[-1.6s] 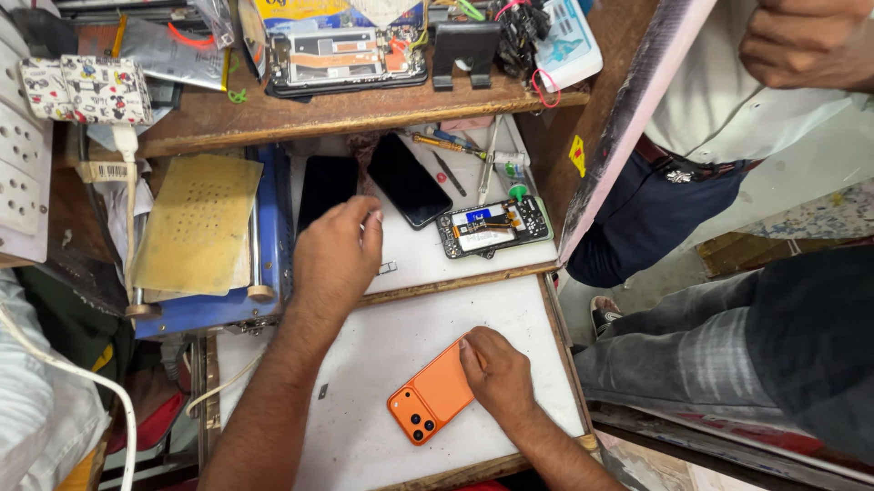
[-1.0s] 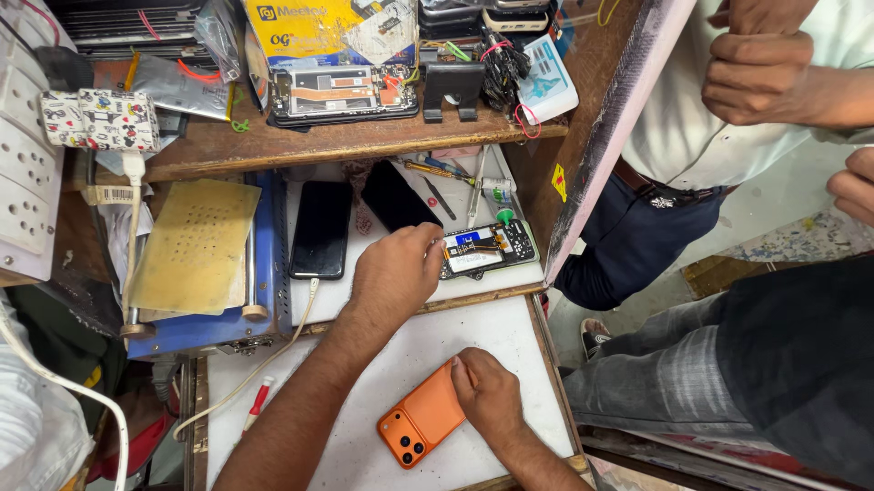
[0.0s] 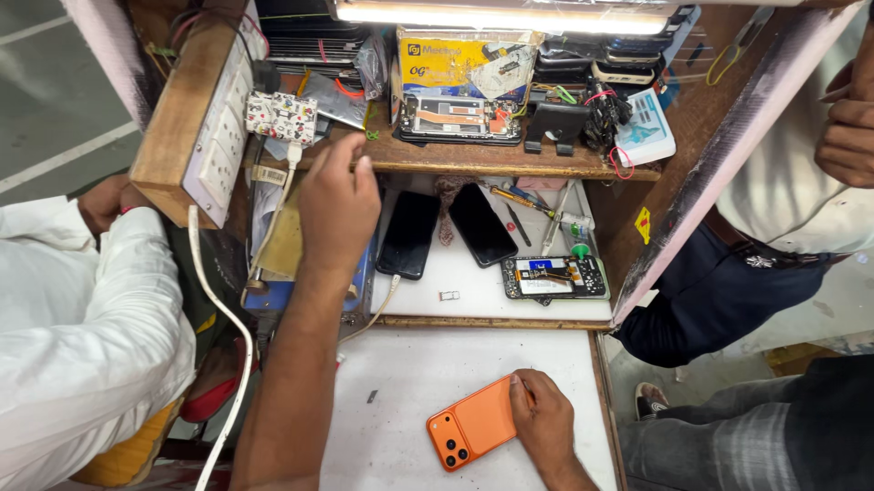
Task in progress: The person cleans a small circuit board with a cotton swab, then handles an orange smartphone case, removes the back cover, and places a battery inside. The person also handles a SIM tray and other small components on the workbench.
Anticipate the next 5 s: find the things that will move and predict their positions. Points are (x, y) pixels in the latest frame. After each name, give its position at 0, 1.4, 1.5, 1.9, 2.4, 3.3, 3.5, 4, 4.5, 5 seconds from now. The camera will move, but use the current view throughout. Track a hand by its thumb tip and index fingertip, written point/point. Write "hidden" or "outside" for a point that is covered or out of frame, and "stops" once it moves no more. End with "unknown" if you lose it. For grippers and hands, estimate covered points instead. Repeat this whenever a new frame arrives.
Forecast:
orange smartphone: (478, 421) (472, 420) (471, 420) (481, 414) (481, 419) (480, 420) (478, 421) (475, 431) outside outside
orange phone back cover: (489, 415) (484, 413) (482, 414) (489, 408) (491, 411) (489, 414) (488, 415) (484, 423) (485, 486) (484, 486)
black pry card: hidden (428, 301) (428, 341) (452, 394) (455, 393) (461, 392) (465, 387) (476, 378) (449, 437) (454, 437)
left hand: (369, 158)/(362, 133) (410, 301)/(411, 287) (424, 351)/(421, 327) (445, 395)/(444, 369) (461, 393)/(463, 375) (473, 385)/(468, 383) (478, 383)/(470, 381) (488, 380)/(479, 377) (461, 431)/(456, 426) (465, 428)/(460, 423)
right hand: (515, 379)/(517, 376) (514, 390)/(515, 368) (512, 396)/(515, 367) (531, 390)/(508, 371) (531, 393)/(505, 380) (529, 397)/(504, 382) (528, 398)/(504, 382) (524, 400)/(498, 389) (501, 439)/(475, 442) (520, 429)/(470, 425)

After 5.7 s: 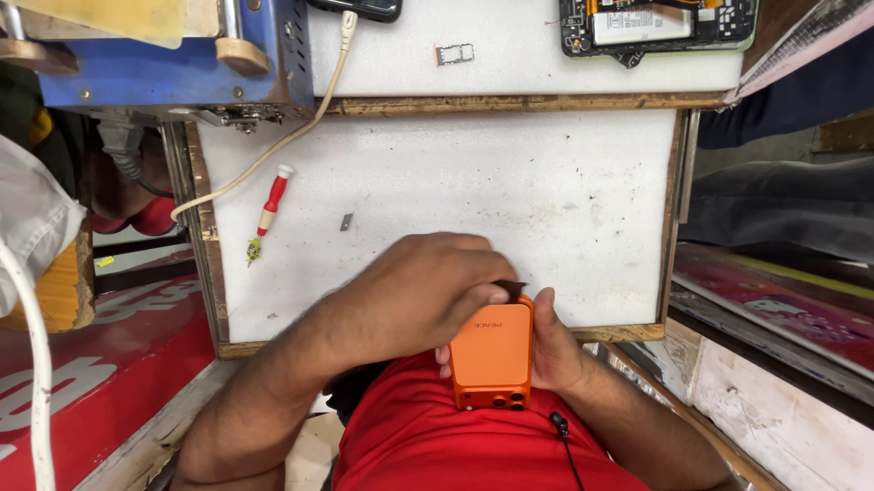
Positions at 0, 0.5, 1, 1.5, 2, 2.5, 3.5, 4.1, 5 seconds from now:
orange smartphone: (492, 351) (496, 361) (470, 356) (493, 336) (514, 342) (522, 326) (453, 266) stops
orange phone back cover: (492, 345) (496, 363) (491, 350) (540, 336) (568, 350) (563, 345) hidden (573, 176) (573, 176)
black pry card: (505, 291) (476, 328) (458, 315) (483, 368) (418, 232) (399, 221) hidden (406, 235) (327, 183)
left hand: (501, 296)/(508, 289) (461, 339)/(482, 323) (475, 323)/(460, 318) (490, 371)/(479, 362) (430, 255)/(413, 214) (498, 343)/(491, 273) (497, 231)/(504, 224) (411, 272)/(396, 211) (333, 209)/(311, 172)
right hand: (552, 289)/(450, 315) (560, 324)/(475, 283) (515, 316)/(509, 293) (554, 293)/(558, 288) (593, 307)/(570, 292) (594, 280)/(567, 294) (520, 218)/(512, 156) (488, 326)/(502, 281) (535, 266)/(541, 242)

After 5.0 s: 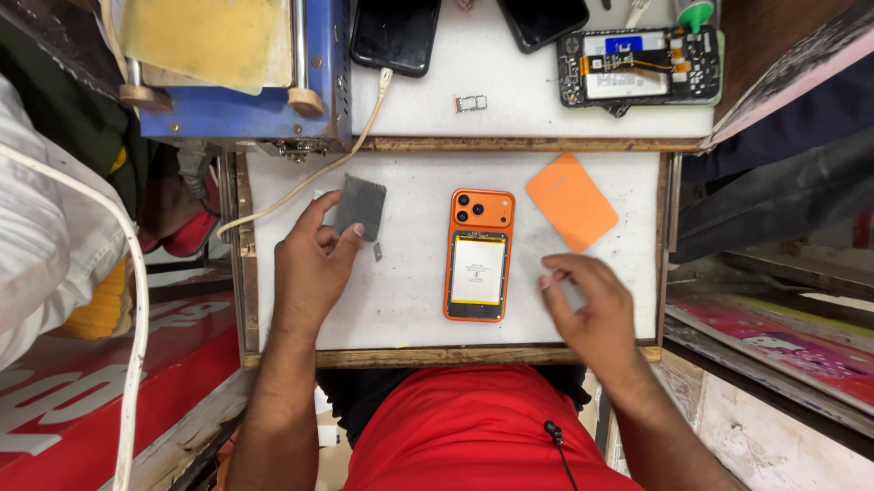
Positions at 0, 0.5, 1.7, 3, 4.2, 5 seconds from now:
orange phone back cover: (572, 202) (572, 202) (572, 202) (563, 191) (570, 229) (582, 230)
small red screwdriver: (301, 228) (302, 226) (419, 240) hidden hidden hidden
left hand: (360, 231)/(341, 199) (293, 231)/(287, 233) (432, 247)/(390, 196) (469, 239)/(489, 229) (477, 231)/(487, 214) (501, 224)/(494, 208)
right hand: (542, 281)/(547, 260) (691, 136)/(680, 122) (494, 297)/(477, 276) (554, 235)/(567, 188) (553, 233)/(541, 213) (500, 245)/(499, 220)

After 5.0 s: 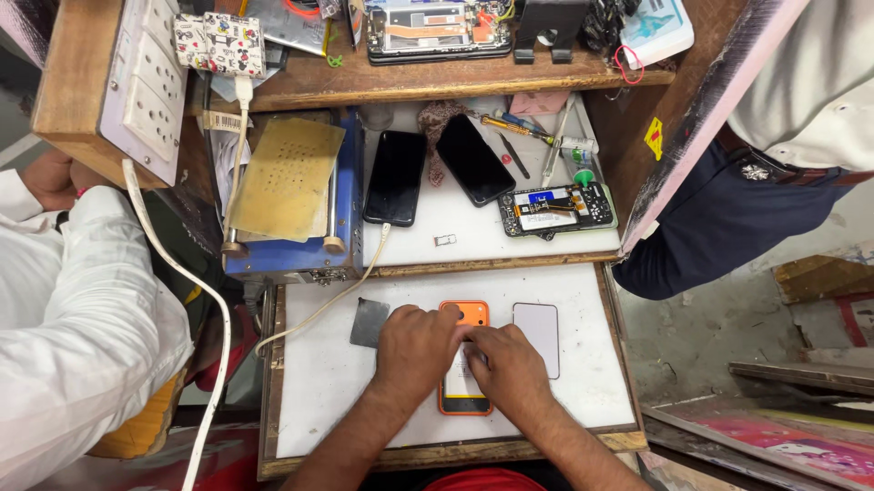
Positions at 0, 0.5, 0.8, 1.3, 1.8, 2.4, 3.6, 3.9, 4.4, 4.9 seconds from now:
left hand: (467, 334)/(459, 321) (437, 329)/(418, 311) (430, 335)/(408, 315) (431, 342)/(410, 323) (442, 353)/(437, 339) (450, 346)/(440, 331) (437, 351)/(444, 330) (438, 353)/(440, 332) (437, 347)/(432, 322) (424, 343)/(406, 319)
right hand: (472, 355)/(469, 335) (472, 352)/(468, 331) (465, 347)/(462, 337) (467, 351)/(466, 340) (460, 348)/(461, 337) (474, 357)/(464, 338) (452, 389)/(446, 375) (453, 389)/(446, 375) (455, 365)/(450, 348) (473, 352)/(480, 346)

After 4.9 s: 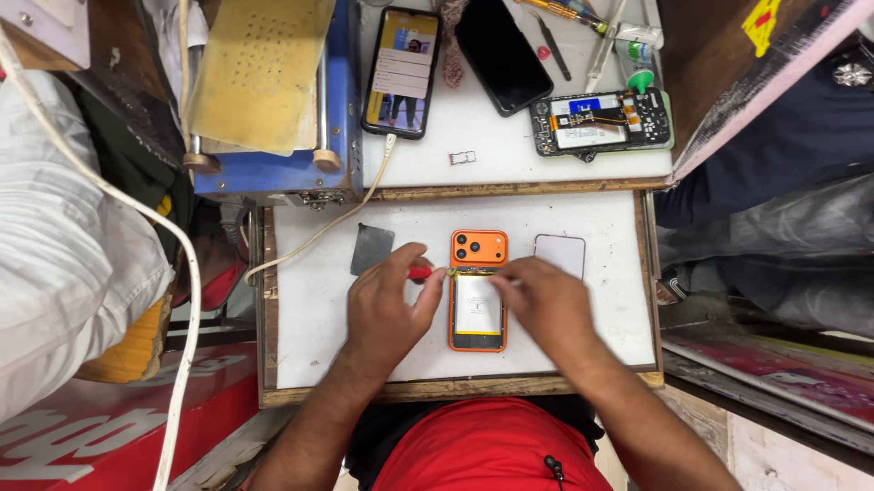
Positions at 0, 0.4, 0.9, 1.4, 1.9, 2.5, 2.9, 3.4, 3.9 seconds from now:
small red screwdriver: (426, 273) (450, 268) (440, 270) (429, 272) (418, 274) (436, 269) (458, 283) (422, 277) (457, 260)
left hand: (443, 274)/(422, 247) (463, 269)/(450, 242) (463, 282)/(481, 262) (480, 273)/(468, 248) (437, 272)/(417, 251) (451, 273)/(433, 248) (473, 288)/(447, 263) (438, 277)/(413, 251) (473, 263)/(458, 233)
right hand: (496, 283)/(503, 276) (551, 278)/(555, 262) (486, 281)/(485, 266) (480, 281)/(483, 265) (477, 280)/(475, 272) (512, 266)/(510, 251) (501, 292)/(502, 279) (486, 332)/(488, 314) (478, 343)/(479, 328)

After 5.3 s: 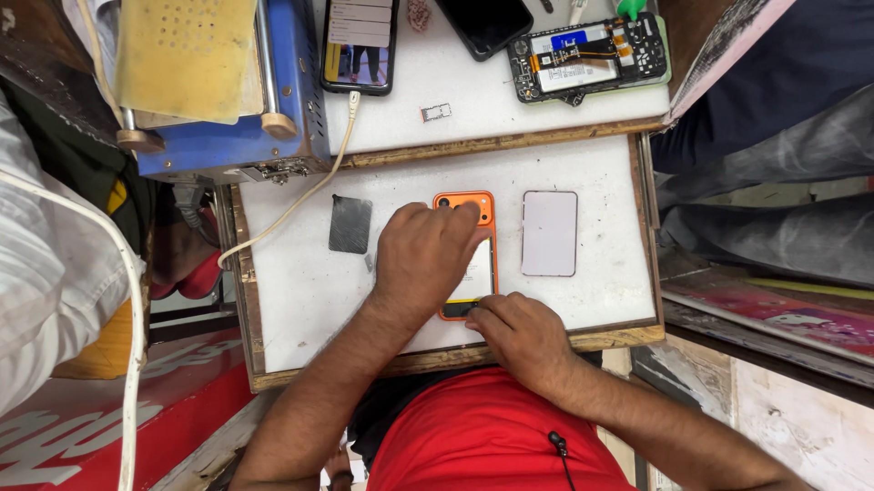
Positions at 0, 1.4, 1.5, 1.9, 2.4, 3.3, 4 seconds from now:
left hand: (486, 234)/(479, 219) (483, 240)/(482, 230) (495, 230)/(472, 221) (482, 234)/(463, 209) (480, 232)/(464, 203) (500, 225)/(489, 206) (501, 235)/(506, 213)
right hand: (477, 324)/(478, 316) (495, 241)/(493, 230) (494, 243)/(492, 232) (487, 244)/(493, 235) (552, 234)/(549, 216) (499, 292)/(487, 279) (501, 288)/(491, 274)

